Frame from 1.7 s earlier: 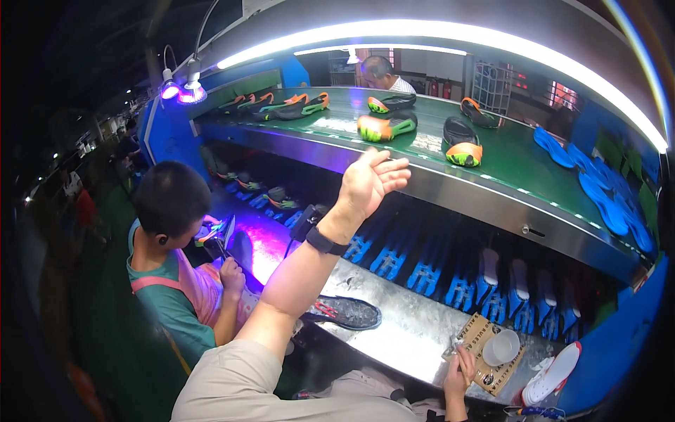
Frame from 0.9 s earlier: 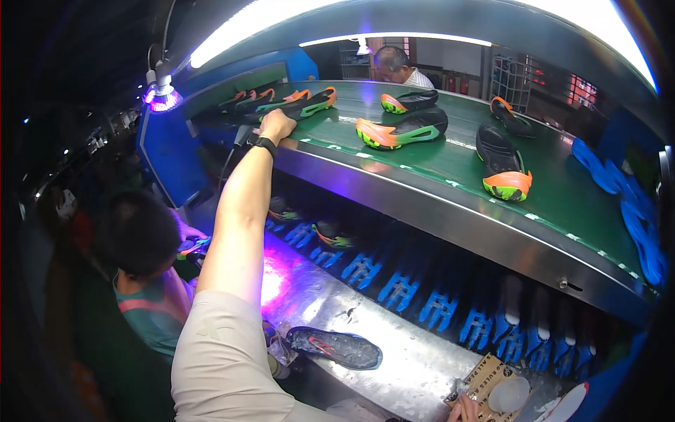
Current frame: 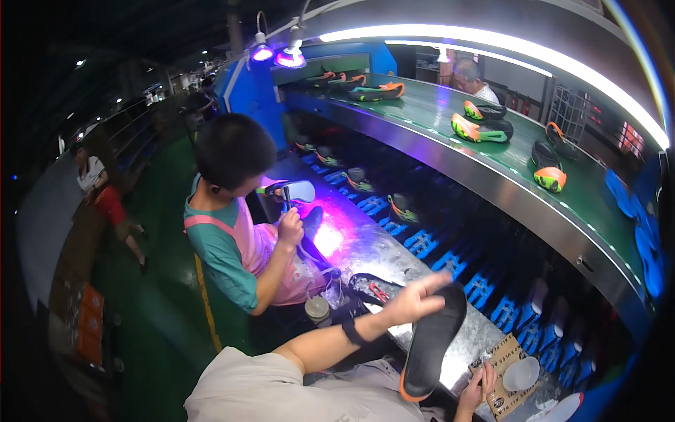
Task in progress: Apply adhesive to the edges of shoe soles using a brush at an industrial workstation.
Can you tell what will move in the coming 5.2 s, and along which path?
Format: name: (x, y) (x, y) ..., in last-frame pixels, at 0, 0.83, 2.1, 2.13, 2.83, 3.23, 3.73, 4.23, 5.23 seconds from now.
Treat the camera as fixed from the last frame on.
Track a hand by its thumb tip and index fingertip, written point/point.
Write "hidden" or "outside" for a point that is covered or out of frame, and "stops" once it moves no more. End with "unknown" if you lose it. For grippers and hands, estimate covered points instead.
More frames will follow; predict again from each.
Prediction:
wooden-handled glue brush: (485, 375) (535, 393) (491, 395) (490, 394) (478, 402) (482, 399) (465, 403) (449, 413) (474, 397)
black sole with orange heel: (432, 340) (447, 344) (447, 345) (447, 345) (428, 365) (428, 372) (428, 371) (424, 362) (416, 365)
left hand: (439, 303)/(445, 279) (418, 358)/(448, 340) (427, 377)/(460, 347) (428, 377)/(460, 349) (434, 373)/(443, 356) (425, 375)/(439, 357) (423, 370)/(434, 358) (427, 364)/(435, 346) (422, 369)/(434, 350)
right hand: (481, 371)/(485, 364) (530, 384)/(532, 380) (479, 393)/(481, 386) (478, 391)/(480, 385) (468, 394)/(470, 390) (473, 390)/(475, 386) (458, 396)/(461, 388) (437, 404)/(440, 397) (465, 389)/(467, 384)

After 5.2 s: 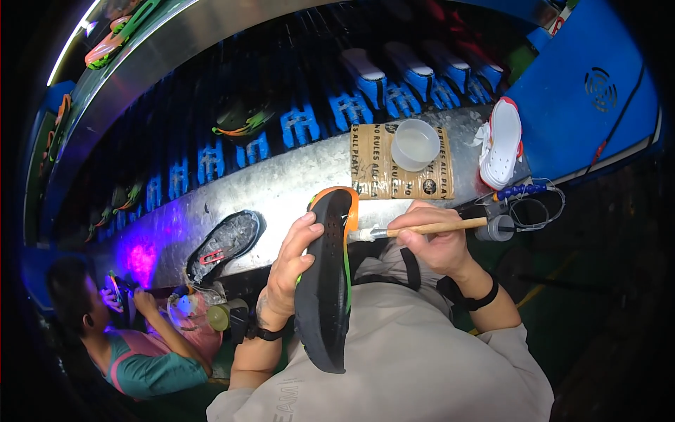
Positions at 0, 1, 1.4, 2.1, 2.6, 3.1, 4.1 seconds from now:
wooden-handled glue brush: (420, 229) (436, 198) (414, 190) (393, 198) (386, 206) (389, 208) (445, 143)
black sole with orange heel: (325, 276) (294, 221) (275, 215) (100, 20) (115, 28) (115, 28) hidden
black sole with orange heel: (59, 121) (59, 121) (59, 121) (59, 121) (59, 121) (54, 137) (292, 260)
left hand: (335, 266)/(311, 256) (315, 262)/(305, 217) (248, 239)/(275, 215) (57, 82)/(92, 44) (60, 146)/(43, 157) (45, 168)/(48, 178) (287, 313)/(305, 253)
right hand: (400, 235)/(394, 229) (426, 196)/(416, 189) (404, 192)/(398, 185) (384, 197)/(378, 187) (380, 201)/(372, 193) (375, 205)/(370, 194) (429, 143)/(428, 143)

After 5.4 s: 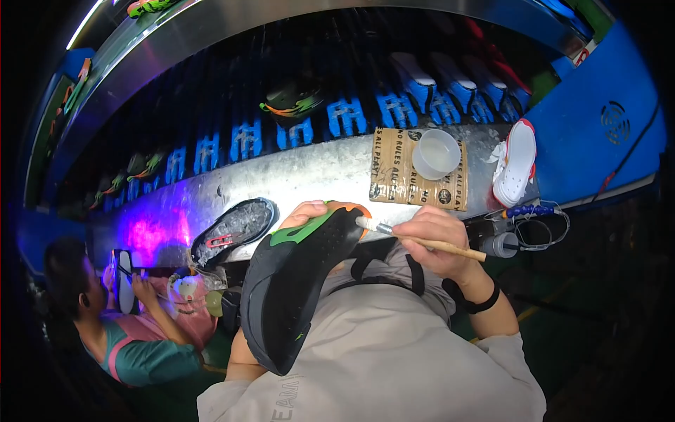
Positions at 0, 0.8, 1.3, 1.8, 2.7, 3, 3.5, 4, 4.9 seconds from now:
wooden-handled glue brush: (422, 239) (415, 229) (414, 227) (404, 209) (400, 221) (401, 212) (399, 245) (399, 236) (410, 208)
black sole with orange heel: (295, 283) (303, 208) (317, 205) (330, 218) (329, 219) (328, 223) (311, 208) (310, 214) (300, 204)
left hand: (351, 254)/(331, 201) (334, 265)/(325, 223) (321, 249)/(325, 214) (324, 259)/(335, 224) (328, 268)/(335, 229) (326, 270)/(334, 232) (315, 258)/(319, 220) (302, 258)/(316, 224) (264, 217)/(305, 206)
right hand: (403, 242)/(398, 231) (397, 236)/(393, 230) (390, 237)/(383, 233) (386, 215)/(380, 211) (381, 223)/(376, 219) (381, 213)/(378, 208) (377, 249)/(368, 246) (377, 242)/(373, 240) (393, 206)/(386, 196)

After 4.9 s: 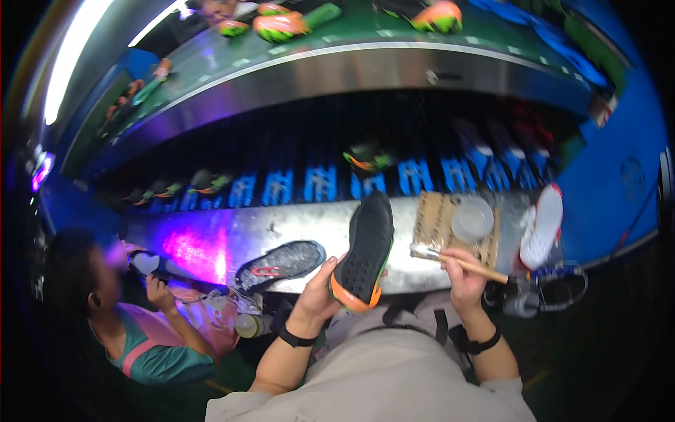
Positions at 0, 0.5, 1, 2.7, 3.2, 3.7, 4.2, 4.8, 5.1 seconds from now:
wooden-handled glue brush: (462, 264) (446, 259) (446, 260) (440, 261) (436, 259) (503, 228) (494, 222) (426, 272) (430, 281)
black sole with orange heel: (364, 251) (306, 196) (191, 62) stops
black sole with orange heel: (151, 83) (151, 83) (151, 83) (131, 113) (247, 214) (345, 307) (307, 273) (320, 284) (316, 296)
left hand: (334, 257)/(370, 253) (225, 233)/(292, 220) (175, 100)/(164, 90) (115, 137)/(107, 143) (183, 209)/(148, 179) (322, 333)/(368, 303) (326, 313)/(338, 269) (351, 310)/(350, 264) (349, 308)/(345, 263)
right hand: (448, 261)/(443, 252) (439, 256)/(437, 245) (436, 256)/(433, 246) (432, 259)/(429, 250) (427, 257)/(425, 247) (490, 224)/(489, 223) (479, 221)/(479, 219) (408, 279)/(404, 271) (411, 283)/(410, 278)

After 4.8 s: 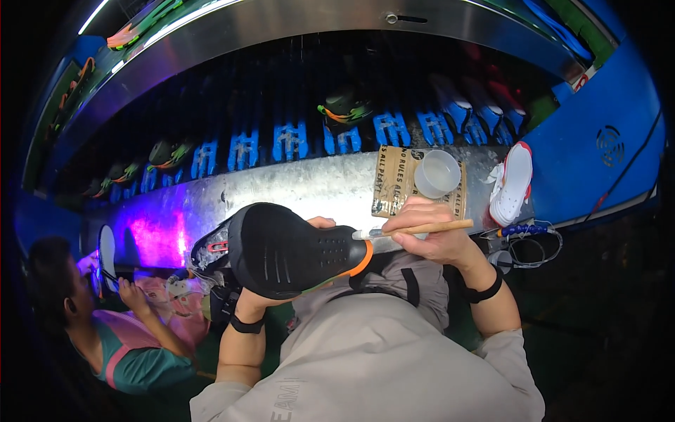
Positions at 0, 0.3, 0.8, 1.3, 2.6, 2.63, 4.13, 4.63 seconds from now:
wooden-handled glue brush: (415, 229) (420, 239) (412, 252) (459, 175) (410, 251) (411, 251) (376, 274) (371, 308)
black sole with orange heel: (295, 253) (292, 266) (324, 285) (294, 247) (308, 276) (308, 276) (296, 269) (296, 268)
left hand: (335, 278)/(328, 226) (333, 277)/(323, 225) (332, 263)/(318, 246) (329, 251)/(305, 209) (315, 257)/(298, 249) (315, 258)/(299, 250) (304, 248)/(286, 238) (306, 245)/(289, 236)
right hand: (395, 239)/(390, 230) (399, 242)/(397, 237) (394, 251)/(389, 245) (448, 175)/(449, 174) (380, 251)/(375, 244) (384, 249)/(379, 242) (357, 274)/(348, 263) (346, 308)/(340, 301)

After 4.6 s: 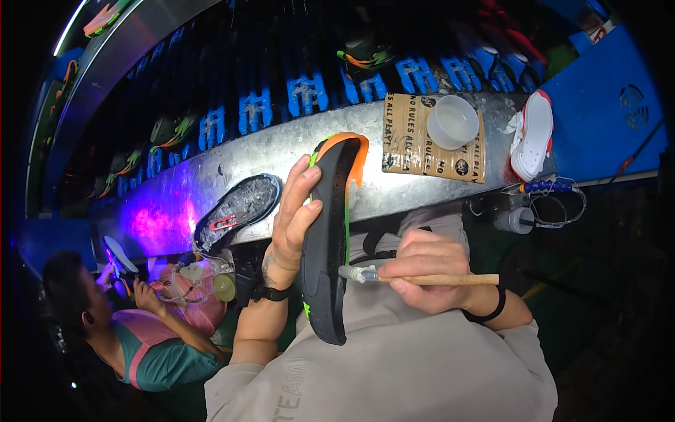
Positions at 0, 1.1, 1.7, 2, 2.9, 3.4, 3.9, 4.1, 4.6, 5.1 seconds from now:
wooden-handled glue brush: (420, 277) (446, 185) (424, 188) (411, 186) (391, 187) (491, 119) (496, 126) (492, 130) (422, 223) (421, 211)
black sole with orange heel: (329, 237) (278, 196) (85, 30) (85, 30) hidden hidden hidden hidden hidden hidden
black sole with orange heel: hidden (53, 96) (53, 96) (53, 96) (141, 152) (285, 219) (333, 225) (328, 205) (307, 183) (320, 188)
left hand: (335, 208)/(319, 201) (248, 217)/(294, 199) (75, 67)/(93, 47) (71, 85)/(57, 92) unknown
right hand: (391, 279)/(386, 273) (440, 182)/(433, 175) (415, 188)/(411, 183) (402, 187)/(397, 180) (381, 185)/(376, 177) (477, 116)/(475, 119) (475, 123)/(474, 121) (473, 125)/(472, 120) (402, 230)/(397, 225) (398, 216)/(394, 213)

